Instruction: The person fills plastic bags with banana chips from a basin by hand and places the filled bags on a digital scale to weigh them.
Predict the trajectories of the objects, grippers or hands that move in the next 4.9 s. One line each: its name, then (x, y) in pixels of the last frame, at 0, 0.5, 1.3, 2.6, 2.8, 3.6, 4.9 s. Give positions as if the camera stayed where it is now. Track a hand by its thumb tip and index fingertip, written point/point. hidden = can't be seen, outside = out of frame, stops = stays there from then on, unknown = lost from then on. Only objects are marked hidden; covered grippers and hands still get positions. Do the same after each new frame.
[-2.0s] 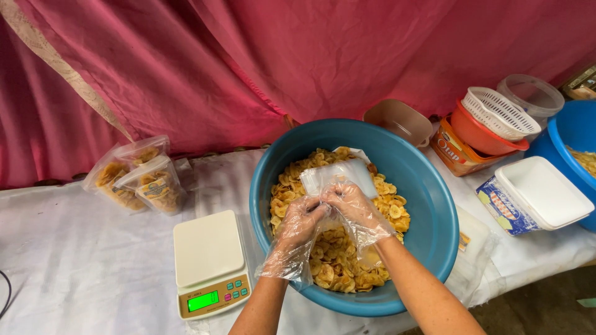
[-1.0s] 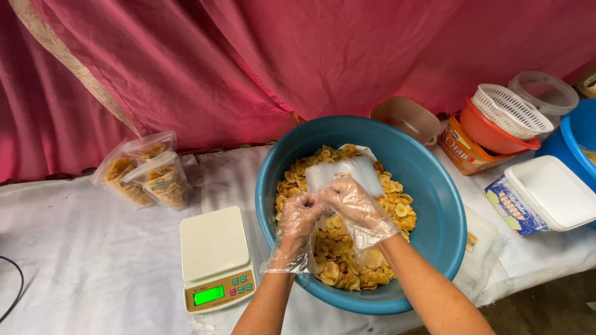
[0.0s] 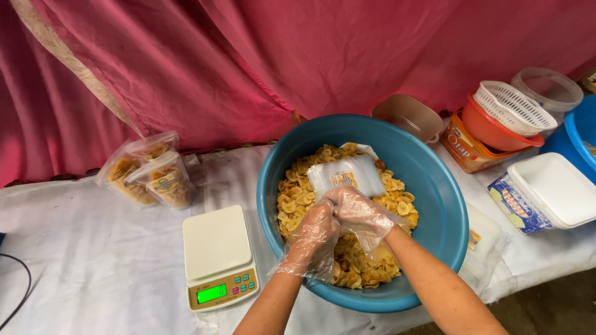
clear plastic zip bag with label: (337, 197) (336, 194) (320, 209) (342, 203) (326, 177) (313, 176) (332, 188)
left hand: (330, 217)/(333, 214) (331, 211)/(334, 205) (329, 194)/(318, 191) (352, 236)/(358, 180) (337, 196)/(312, 157) (333, 194)/(304, 158) (331, 202)/(331, 175)
right hand: (329, 211)/(322, 211) (327, 198)/(323, 196) (337, 221)/(330, 213) (342, 216)/(335, 212) (376, 160)/(368, 156) (376, 202)/(395, 191) (375, 177)/(364, 174)

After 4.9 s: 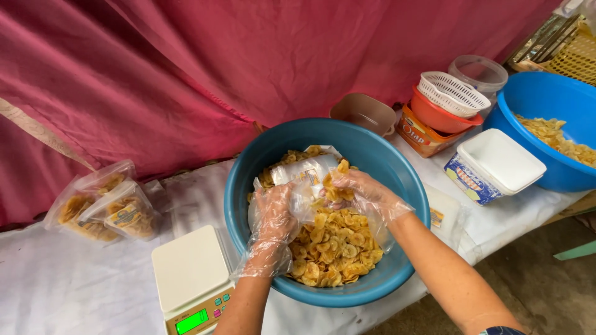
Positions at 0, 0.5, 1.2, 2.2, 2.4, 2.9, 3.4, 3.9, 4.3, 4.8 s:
handful of banana chips: (335, 184) (326, 188) (323, 191) (320, 190) (319, 191) (321, 190) (317, 189) (313, 187) hidden hidden
left hand: (299, 211)/(296, 185) (319, 225)/(296, 184) (321, 230)/(295, 181) (323, 236)/(297, 178) (323, 231)/(295, 177) (322, 230)/(299, 185) (321, 228)/(292, 179) (323, 229)/(293, 176) (322, 224)/(294, 175) (325, 224)/(291, 172)
right hand: (336, 181)/(327, 180) (322, 193)/(323, 187) (320, 201)/(320, 193) (320, 192)/(318, 189) (313, 205)/(311, 196) (322, 202)/(315, 190) (322, 194)/(318, 186) (321, 195)/(314, 180) (321, 190)/(317, 177) (305, 205)/(303, 205)

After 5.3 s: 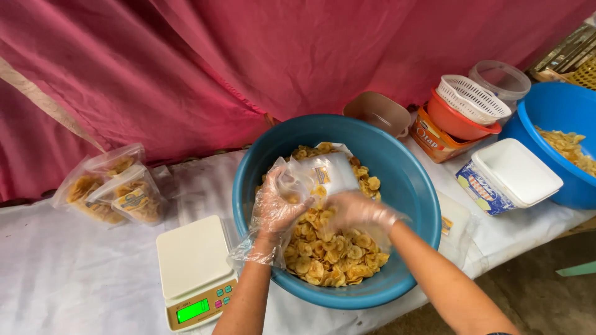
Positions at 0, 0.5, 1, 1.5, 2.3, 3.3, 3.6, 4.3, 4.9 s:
clear plastic zip bag with label: (296, 186) (280, 183) (318, 191) (326, 195) (306, 172) (314, 178) (311, 176) (287, 172) (300, 183)
left hand: (314, 199)/(286, 165) (293, 186)/(270, 162) (331, 221)/(311, 175) (339, 219)/(316, 175) (324, 183)/(306, 140) (323, 170)/(311, 148) (315, 160)/(304, 137) (272, 167)/(282, 122) (307, 185)/(310, 144)
right hand: (324, 232)/(321, 204) (331, 272)/(313, 241) (348, 199)/(346, 185) (347, 177)/(348, 175) (360, 191)/(358, 183) (307, 218)/(319, 164) (309, 218)/(323, 157) (338, 212)/(327, 205) (330, 210)/(318, 210)

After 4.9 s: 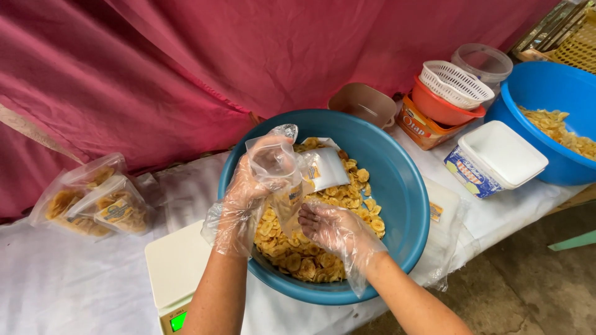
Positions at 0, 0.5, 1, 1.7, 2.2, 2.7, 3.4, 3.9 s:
clear plastic zip bag with label: (280, 184) (282, 186) (273, 185) (272, 184) (264, 184) (265, 178) (291, 190) (294, 192)
left hand: (287, 186)/(288, 143) (289, 186)/(286, 144) (281, 179)/(279, 139) (272, 181)/(274, 141) (250, 183)/(252, 138) (270, 189)/(247, 127) (292, 201)/(284, 161) (313, 209)/(286, 159)
right hand: (318, 208)/(305, 209) (315, 204)/(304, 206) (311, 206)/(295, 208) (305, 207)/(291, 203) (306, 207)/(299, 208) (311, 202)/(307, 205) (326, 203)/(319, 202) (336, 283)/(322, 240)

